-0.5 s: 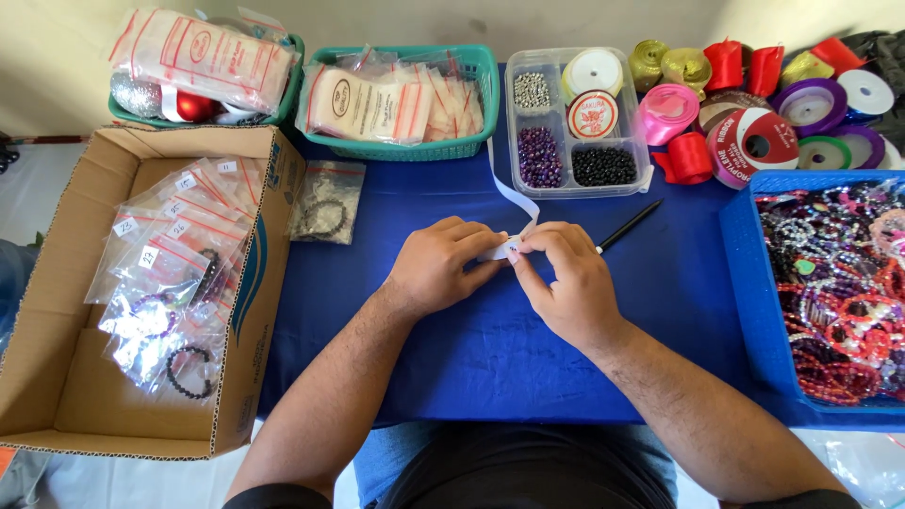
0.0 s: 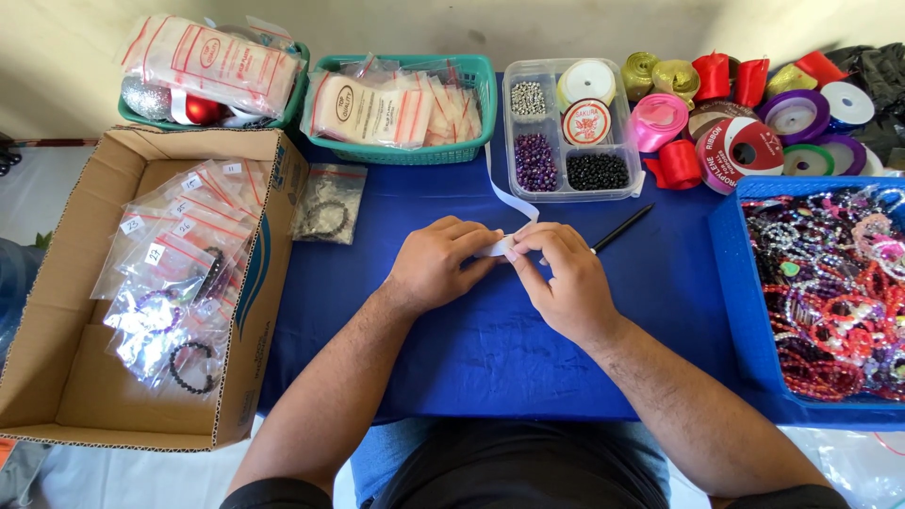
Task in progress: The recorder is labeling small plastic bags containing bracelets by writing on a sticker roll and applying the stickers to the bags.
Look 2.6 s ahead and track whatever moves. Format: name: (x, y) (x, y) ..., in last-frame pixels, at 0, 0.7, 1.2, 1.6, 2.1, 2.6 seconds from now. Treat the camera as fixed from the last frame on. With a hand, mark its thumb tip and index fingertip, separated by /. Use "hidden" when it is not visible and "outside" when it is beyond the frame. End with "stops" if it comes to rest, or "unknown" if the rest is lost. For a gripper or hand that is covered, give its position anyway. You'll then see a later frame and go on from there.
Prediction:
small white numbered sticker: (509, 246) (520, 242) (523, 220) (526, 202) (511, 252) (504, 257)
clear plastic bag with dark bracelet: (328, 204) (328, 204) (334, 184) (347, 177) (493, 287) (489, 292)
left hand: (494, 264)/(498, 238) (490, 271)/(492, 234) (380, 202)/(343, 184) (385, 177)/(379, 176) (488, 250)/(503, 254) (489, 261)/(503, 263)
right hand: (513, 254)/(522, 249) (520, 244)/(533, 211) (527, 244)/(534, 205) (526, 238)/(539, 211) (523, 254)/(527, 251) (516, 261)/(523, 255)

